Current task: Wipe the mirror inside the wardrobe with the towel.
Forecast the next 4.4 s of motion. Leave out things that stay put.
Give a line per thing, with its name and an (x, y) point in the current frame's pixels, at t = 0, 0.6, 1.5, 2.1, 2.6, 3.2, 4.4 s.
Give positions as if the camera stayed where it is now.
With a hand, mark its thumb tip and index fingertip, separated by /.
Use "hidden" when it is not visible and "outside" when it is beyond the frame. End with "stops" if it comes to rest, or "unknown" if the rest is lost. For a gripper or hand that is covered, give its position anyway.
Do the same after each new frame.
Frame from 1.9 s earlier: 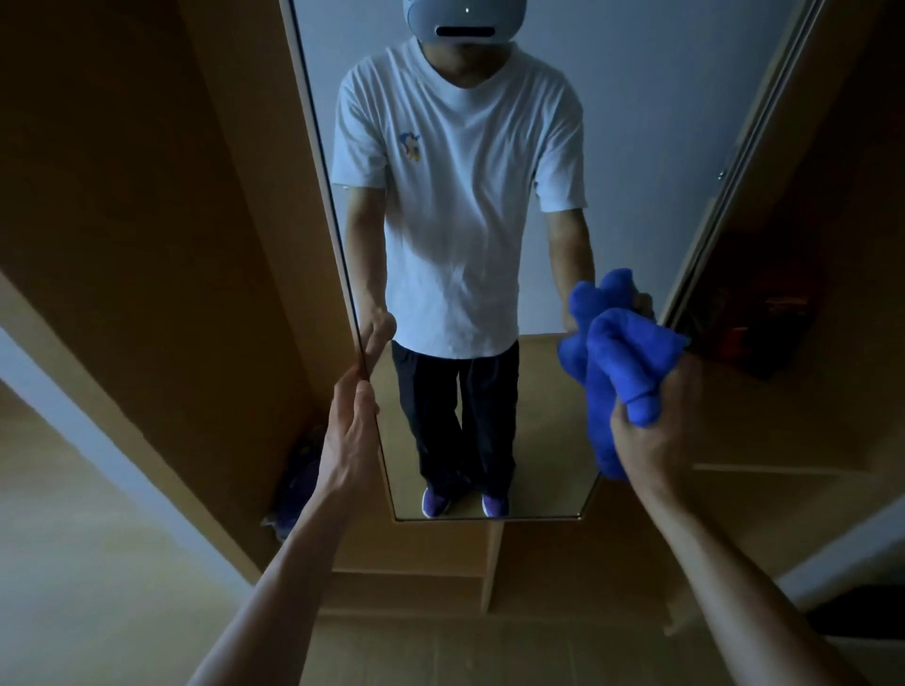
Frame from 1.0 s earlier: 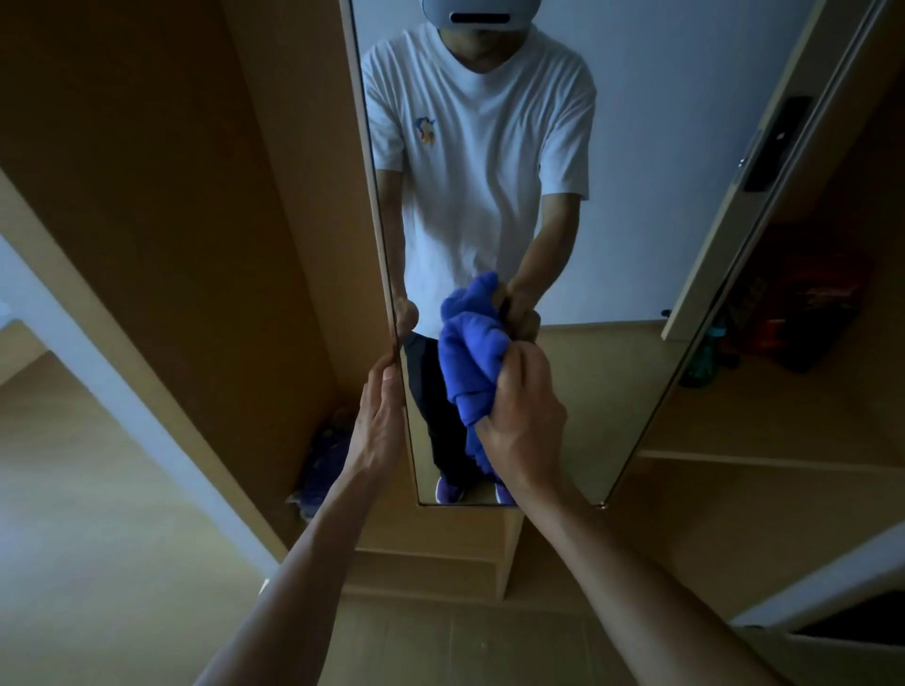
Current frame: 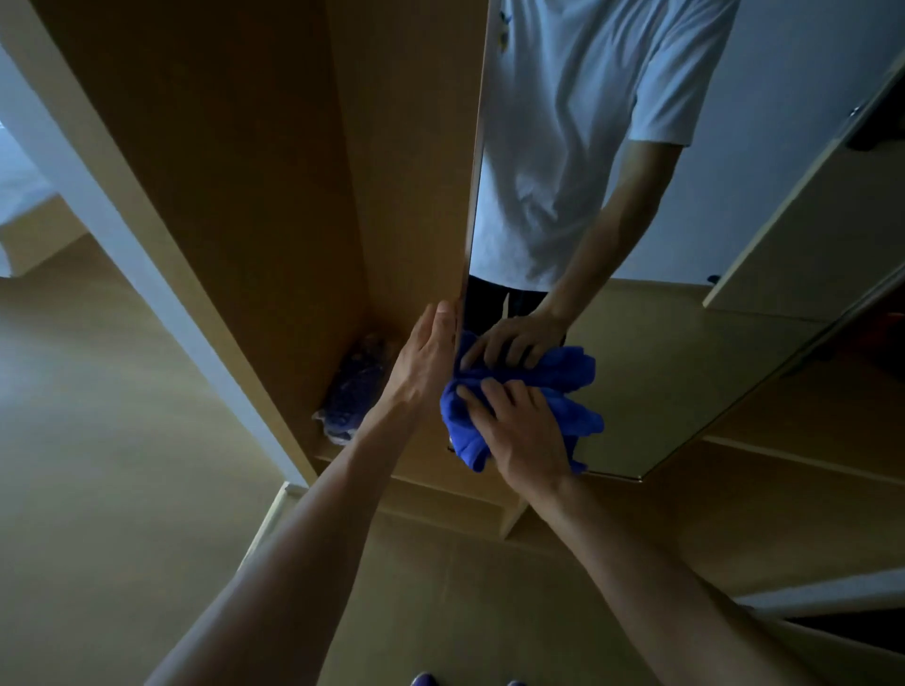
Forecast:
blue towel: (488, 421) (513, 372) (602, 372) (593, 425) (666, 394) (661, 423) (734, 410)
left hand: (443, 303)/(460, 326) (460, 311)/(467, 317) (455, 357)/(456, 359) (472, 369)/(460, 350) (504, 391)/(458, 343) (503, 393)/(456, 342) (496, 394)/(456, 345)
right hand: (490, 432)/(469, 386) (521, 380)/(512, 325) (599, 365)/(596, 322) (588, 425)/(570, 386) (657, 391)/(655, 351) (655, 423)/(643, 382) (714, 446)/(766, 412)

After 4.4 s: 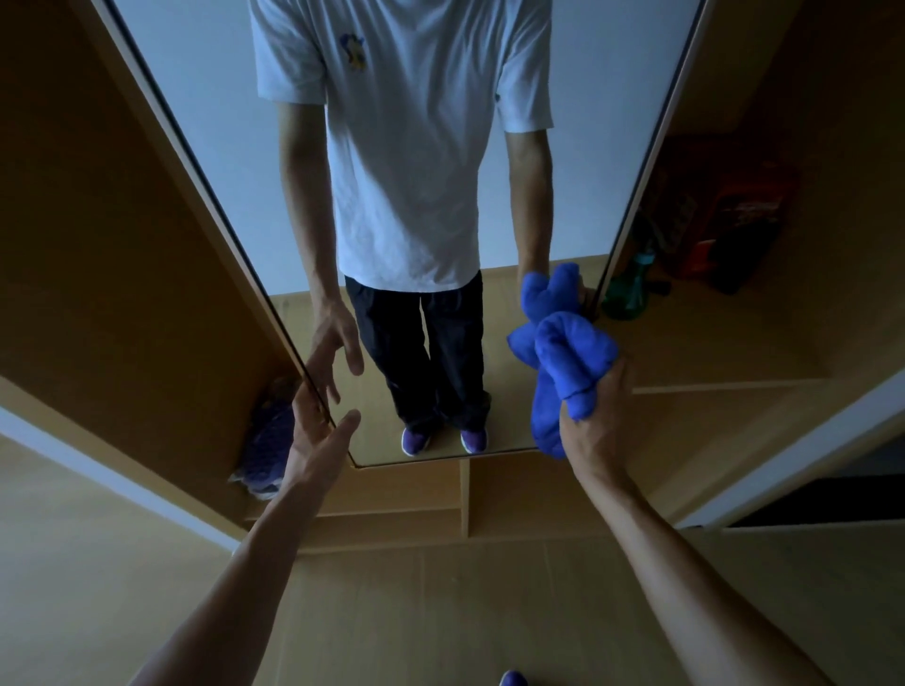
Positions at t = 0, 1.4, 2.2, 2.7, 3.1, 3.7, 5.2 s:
blue towel: (570, 365) (332, 404) hidden hidden (341, 410) (369, 411) (367, 414)
left hand: (359, 411)/(312, 373) (312, 400)/(324, 402) unknown
right hand: (560, 403)/(597, 359) (345, 436)/(350, 377) unknown

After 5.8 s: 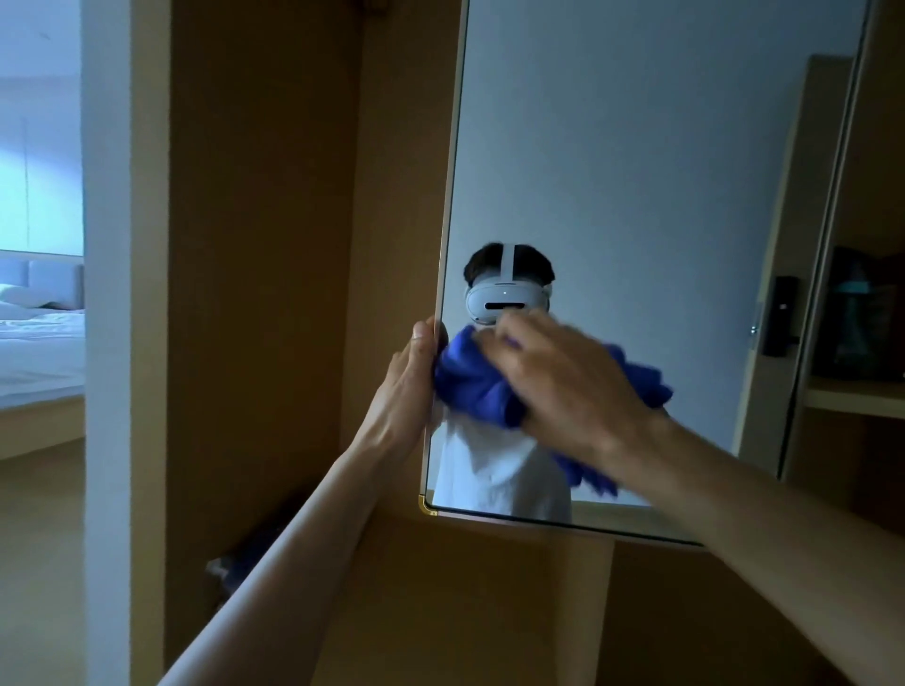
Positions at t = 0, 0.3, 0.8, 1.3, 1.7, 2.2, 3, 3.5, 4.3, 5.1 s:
blue towel: (488, 382) (546, 233) (541, 414) (637, 274) (631, 420) (717, 296) (786, 338) (750, 365) (473, 350) (768, 356)
left hand: (429, 313)/(466, 343) (433, 315)/(460, 354) (434, 328)/(437, 317) (463, 344)/(432, 323) (475, 352)/(433, 323) (483, 365)/(439, 329) (484, 384)/(434, 335) (461, 369)/(456, 336) (432, 355)/(455, 345) (440, 365)/(439, 336)
right hand: (506, 383)/(485, 350) (566, 227)/(562, 203) (559, 400)/(522, 374) (653, 273)/(646, 236) (644, 417)/(602, 378) (733, 300)/(719, 260) (788, 340)/(801, 309) (754, 372)/(802, 346) (475, 365)/(502, 324) (782, 356)/(820, 336)

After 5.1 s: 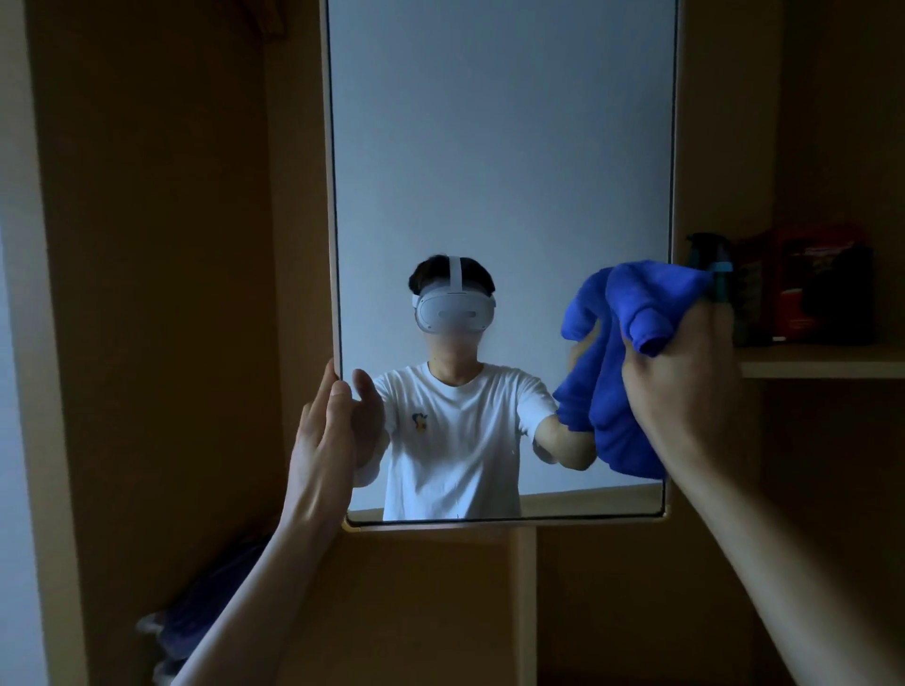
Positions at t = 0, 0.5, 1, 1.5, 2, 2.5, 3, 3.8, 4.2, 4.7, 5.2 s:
blue towel: (633, 337) (365, 399) (371, 508) (438, 444) (463, 522) (523, 399) (528, 528) (589, 534) (613, 398) (621, 503) (646, 467)
left hand: (335, 380)/(341, 352) (293, 374)/(360, 377) (328, 393)/(364, 408) (356, 405)/(370, 420) (366, 407)/(366, 425) (378, 437)/(352, 415) (381, 469)/(333, 436) (392, 470)/(333, 437) (396, 464)/(334, 436) (402, 475)/(335, 436) (399, 484)/(337, 439)
right hand: (643, 335)/(672, 314) (395, 404)/(383, 371) (379, 516)/(359, 470) (460, 445)/(433, 404) (473, 528)/(447, 490) (542, 406)/(521, 373) (533, 521)/(503, 505) (595, 531)/(564, 505) (639, 406)/(620, 374) (628, 499)/(617, 471) (659, 471)/(667, 465)

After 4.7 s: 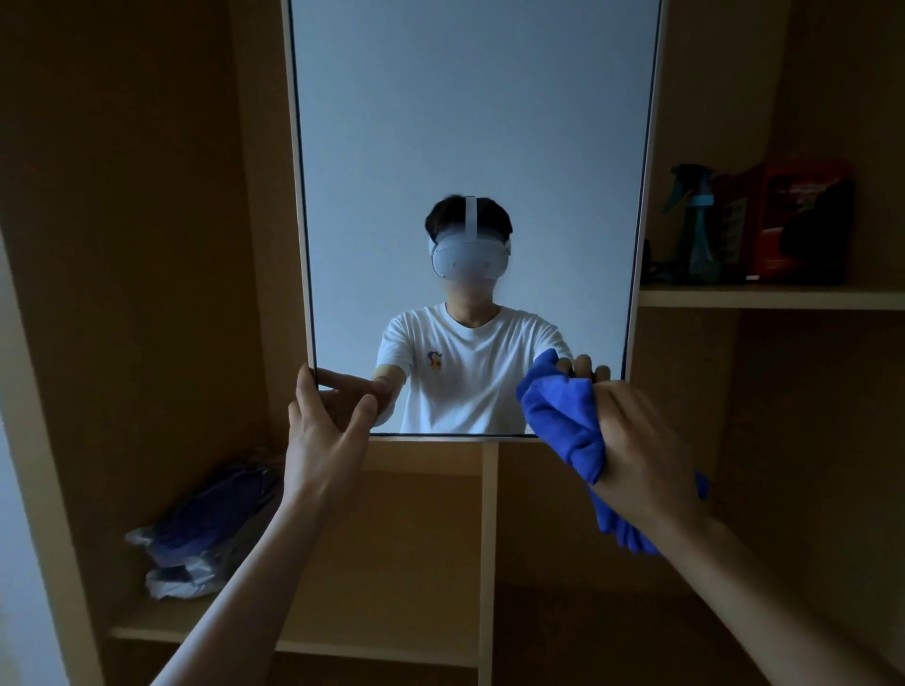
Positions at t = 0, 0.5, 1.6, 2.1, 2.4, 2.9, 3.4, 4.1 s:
blue towel: (573, 421) (602, 391) (325, 394) (538, 378) (513, 377) (473, 377) (398, 126) outside
left hand: (367, 396)/(302, 359) (365, 405)/(305, 363) (275, 379)/(342, 391) (309, 390)/(303, 365) unknown
right hand: (576, 414)/(574, 395) (613, 394)/(621, 389) (330, 403)/(349, 375) (563, 364)/(579, 371) unknown

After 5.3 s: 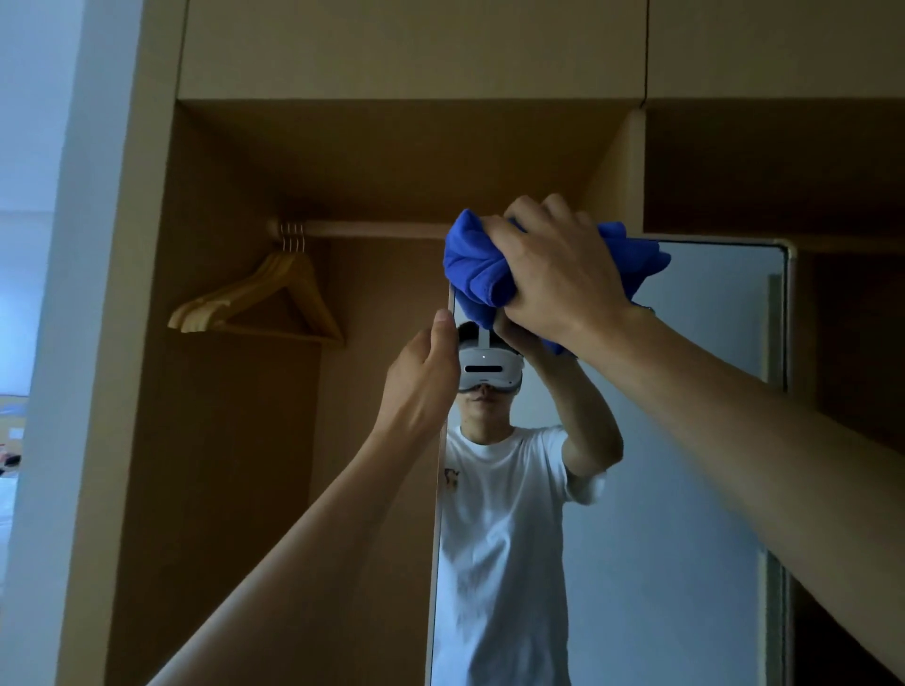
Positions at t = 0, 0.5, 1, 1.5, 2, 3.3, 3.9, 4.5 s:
blue towel: (495, 269) (480, 388) (467, 517) outside outside outside outside (572, 563)
left hand: (444, 301)/(472, 354) (430, 365)/(460, 400) (407, 470)/(452, 494) (398, 603)/(440, 631) outside outside outside (483, 511)/(443, 476)
right hand: (507, 283)/(490, 232) (492, 398)/(484, 353) (474, 524)/(466, 466) outside/(453, 630) outside outside outside (592, 574)/(565, 520)

